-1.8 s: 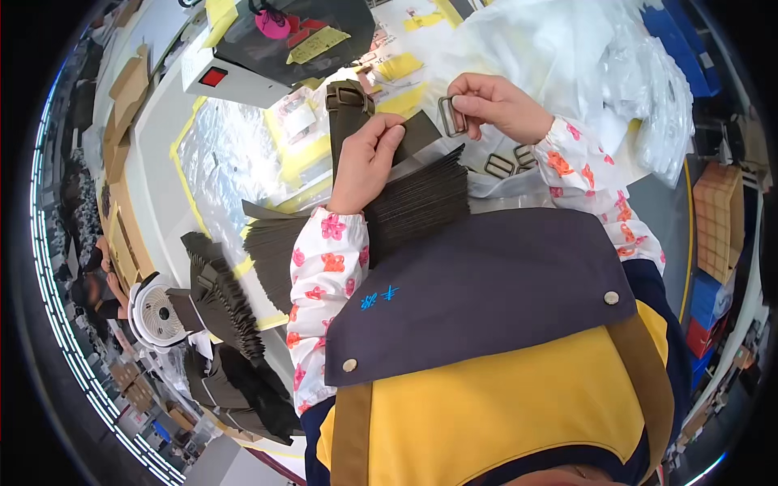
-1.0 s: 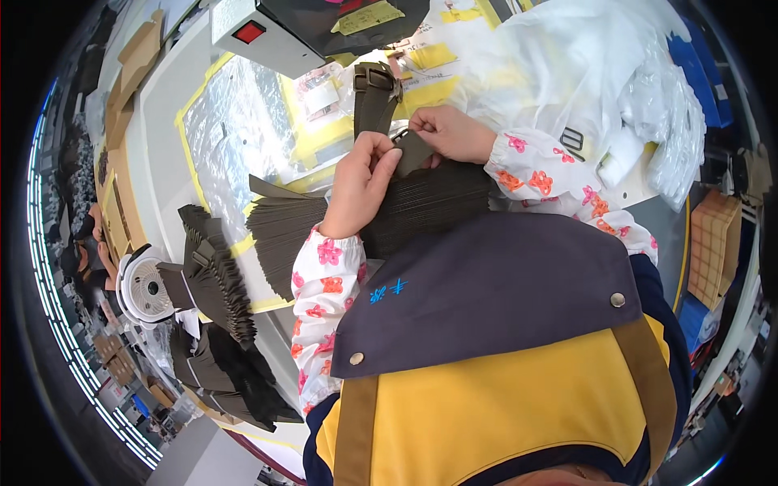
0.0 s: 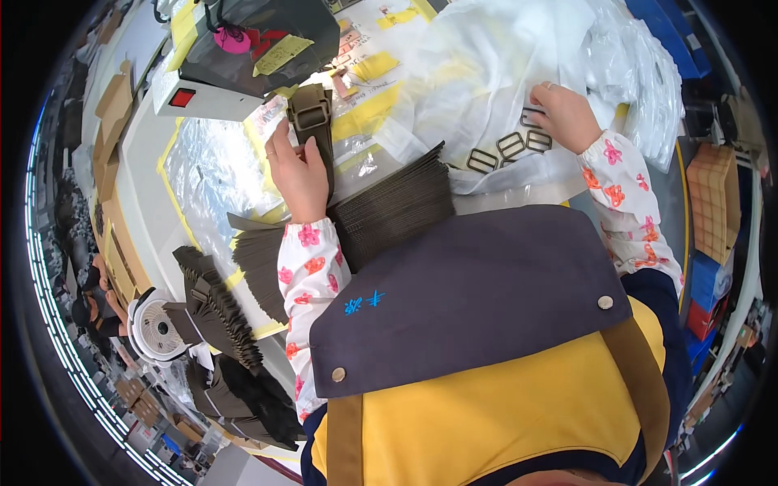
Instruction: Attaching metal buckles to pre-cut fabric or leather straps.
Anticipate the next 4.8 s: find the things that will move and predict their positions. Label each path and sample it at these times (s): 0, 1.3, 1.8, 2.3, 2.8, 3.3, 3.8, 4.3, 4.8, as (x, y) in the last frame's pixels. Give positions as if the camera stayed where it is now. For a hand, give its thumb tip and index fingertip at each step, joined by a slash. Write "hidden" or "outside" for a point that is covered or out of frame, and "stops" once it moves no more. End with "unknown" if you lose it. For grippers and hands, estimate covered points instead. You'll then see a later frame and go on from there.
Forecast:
metal slider buckle: (532, 117) (454, 117) (405, 131) (380, 152) (355, 156) (377, 136) (271, 133) hidden hidden
metal slider buckle: (511, 146) hidden hidden hidden hidden hidden (505, 148) (499, 122) (433, 133)
olive fabric strap: hidden (389, 132) (385, 150) (394, 144) (362, 171) (383, 127) (296, 162) hidden hidden
olive fabric strap: hidden hidden hidden hidden hidden hidden hidden (412, 151) (379, 137)
left hand: (306, 134)/(303, 129) (367, 135)/(367, 133) (372, 144)/(379, 139) (360, 132)/(370, 128) (349, 173)/(343, 176) (378, 151)/(370, 148) (279, 142)/(271, 145) (400, 153)/(401, 152) (356, 140)/(356, 134)
right hand: (535, 112)/(539, 103) (473, 128)/(466, 125) (409, 123)/(409, 115) (391, 145)/(381, 129) (366, 156)/(368, 155) (399, 106)/(397, 105) (513, 149)/(506, 132) (510, 126)/(509, 119) (433, 135)/(436, 134)

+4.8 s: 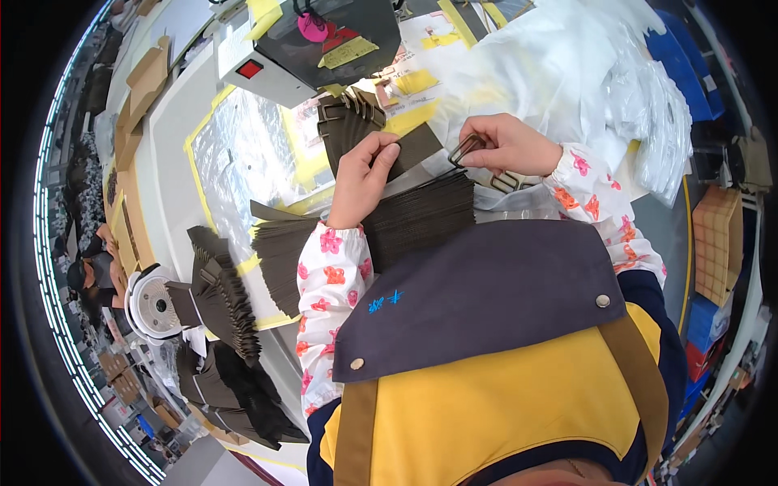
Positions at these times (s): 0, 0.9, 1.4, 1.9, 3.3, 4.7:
metal slider buckle: (466, 148) (388, 153) (401, 172) (326, 114) hidden hidden
metal slider buckle: hidden hidden hidden hidden (521, 153) (380, 188)
olive fabric strap: (415, 147) (401, 168) (397, 181) (335, 129) hidden hidden
olive fabric strap: hidden hidden hidden hidden (438, 169) (379, 171)
bunch of buckled olive straps: (346, 125) (346, 125) (346, 125) (356, 130) (289, 165) (289, 165)
left hand: (393, 146)/(393, 141) (397, 174)/(391, 172) (397, 171)/(388, 166) (366, 150)/(338, 123) (423, 172)/(418, 171) (373, 175)/(369, 168)
right hand: (465, 150)/(467, 150) (402, 155)/(404, 158) (403, 168)/(404, 166) (454, 188)/(453, 159) (515, 156)/(523, 154) (388, 172)/(389, 173)

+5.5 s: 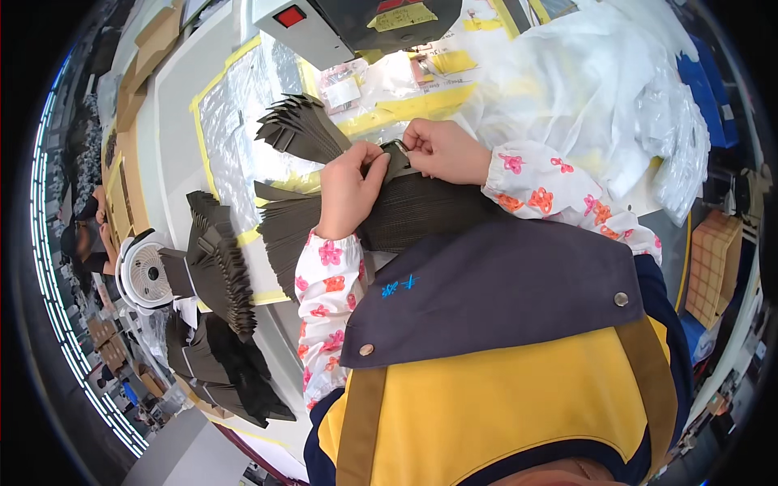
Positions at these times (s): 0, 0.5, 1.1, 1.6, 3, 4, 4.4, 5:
metal slider buckle: (393, 148) (415, 145) (375, 87) (375, 87) (375, 87) hidden hidden hidden
metal slider buckle: hidden hidden (527, 175) (501, 133) (419, 150) (368, 97) stops
metal slider buckle: hidden hidden hidden hidden hidden (555, 185) (550, 154) (419, 158)
olive fabric strap: (399, 164) (416, 148) (376, 125) (376, 125) (376, 125) (376, 125) hidden hidden
olive fabric strap: hidden hidden (467, 165) (454, 140) (411, 160) (364, 125) stops
olive fabric strap: hidden hidden hidden hidden hidden (468, 162) (452, 144) (435, 152)
left hand: (381, 156)/(376, 155) (401, 143)/(398, 142) (444, 164)/(441, 159) (440, 145)/(438, 137) (404, 156)/(394, 146) (449, 159)/(442, 157) (433, 148)/(428, 141) (406, 144)/(409, 142)
right hand: (406, 158)/(411, 152) (433, 131)/(430, 129) (532, 177)/(537, 166) (508, 131)/(512, 130) (429, 145)/(430, 143) (554, 188)/(559, 181) (546, 160)/(553, 155) (431, 148)/(429, 147)

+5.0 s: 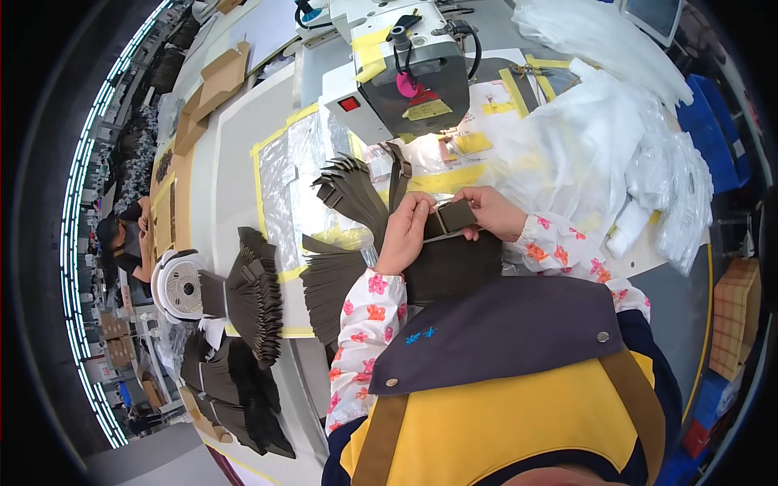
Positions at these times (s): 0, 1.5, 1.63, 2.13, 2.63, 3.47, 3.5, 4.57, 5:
metal slider buckle: (441, 220) (438, 179) (438, 179) (438, 179) hidden hidden hidden hidden hidden
metal slider buckle: hidden (513, 239) (515, 240) (512, 218) (437, 216) (433, 216) (433, 216) (368, 172) (433, 180)
olive fabric strap: (455, 216) (428, 191) (428, 191) (428, 191) hidden hidden hidden hidden hidden
olive fabric strap: hidden hidden hidden (472, 219) (451, 212) (435, 226) (436, 226) (368, 206) (413, 208)
left hand: (432, 209)/(435, 208) (385, 179)/(374, 169) (446, 216)/(443, 208) (461, 217)/(459, 211) (428, 202)/(430, 197) (426, 223)/(416, 219) (425, 224)/(415, 220) (356, 172)/(343, 169) (465, 238)/(464, 224)
right hand: (452, 214)/(451, 213) (513, 226)/(518, 220) (515, 244)/(523, 239) (515, 217)/(516, 217) (450, 212)/(446, 209) (438, 213)/(443, 216) (438, 216)/(444, 216) (560, 280)/(561, 267) (565, 281)/(568, 274)

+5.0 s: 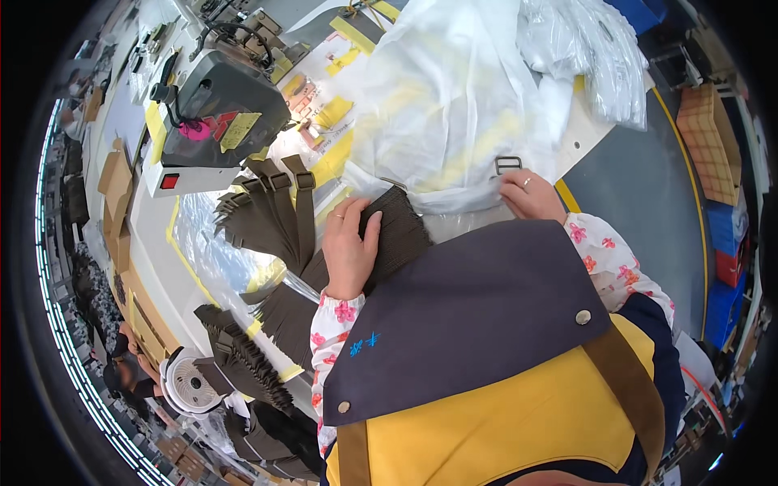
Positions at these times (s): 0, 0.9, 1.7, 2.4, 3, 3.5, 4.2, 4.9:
metal slider buckle: (508, 164) (508, 164) (508, 164) (382, 141) (346, 183) (323, 201) (313, 182) hidden
olive fabric strap: hidden hidden hidden (372, 181) (351, 194) (327, 212) (311, 174) hidden
white translucent wrapping sheet: (452, 112) (445, 80) (447, 44) (442, 32) stops
left hand: (373, 214)/(364, 202) (441, 200)/(443, 191) (411, 189)/(409, 182) (360, 189)/(357, 181) (328, 199)/(328, 192) (317, 216)/(311, 218) (319, 186)/(310, 181) (367, 196)/(366, 195)
right hand: (509, 198)/(507, 190) (468, 34)/(473, 19) (455, 108)/(461, 102) (384, 137)/(383, 133) (345, 185)/(344, 186) (331, 200)/(336, 196) (364, 156)/(367, 149) (476, 111)/(475, 101)

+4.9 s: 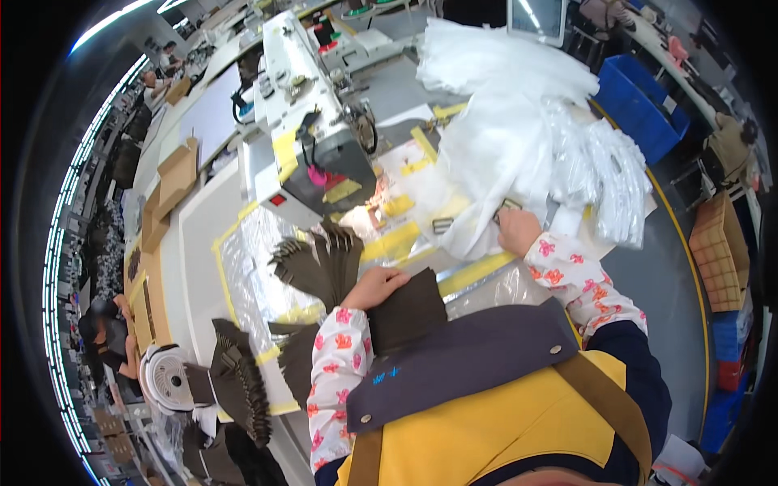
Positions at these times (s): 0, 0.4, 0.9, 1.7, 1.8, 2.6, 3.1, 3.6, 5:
metal slider buckle: (502, 214) (446, 224) (395, 260) (370, 273) (368, 276) hidden hidden hidden hidden
metal slider buckle: (512, 204) (512, 204) (512, 204) (512, 204) (512, 204) (510, 203) (471, 227) (404, 251) (372, 281)
olive fabric strap: (417, 277) (393, 255) (387, 263) (375, 281) (374, 283) hidden hidden hidden hidden
olive fabric strap: hidden hidden hidden hidden hidden hidden (405, 261) (394, 264) (375, 289)
left hand: (407, 278)/(404, 278) (387, 256)/(385, 255) (378, 259)/(382, 257) (365, 278)/(361, 278) (366, 279)/(361, 279) (383, 264)/(381, 256) (391, 264)/(389, 260) (377, 266)/(379, 263) (369, 288)/(364, 289)
right hand: (506, 229)/(507, 221) (466, 222)/(465, 217) (403, 253)/(400, 250) (378, 269)/(384, 270) (377, 274)/(384, 275) (508, 202)/(512, 197) (471, 216)/(470, 215) (396, 232)/(389, 239) (377, 278)/(383, 279)

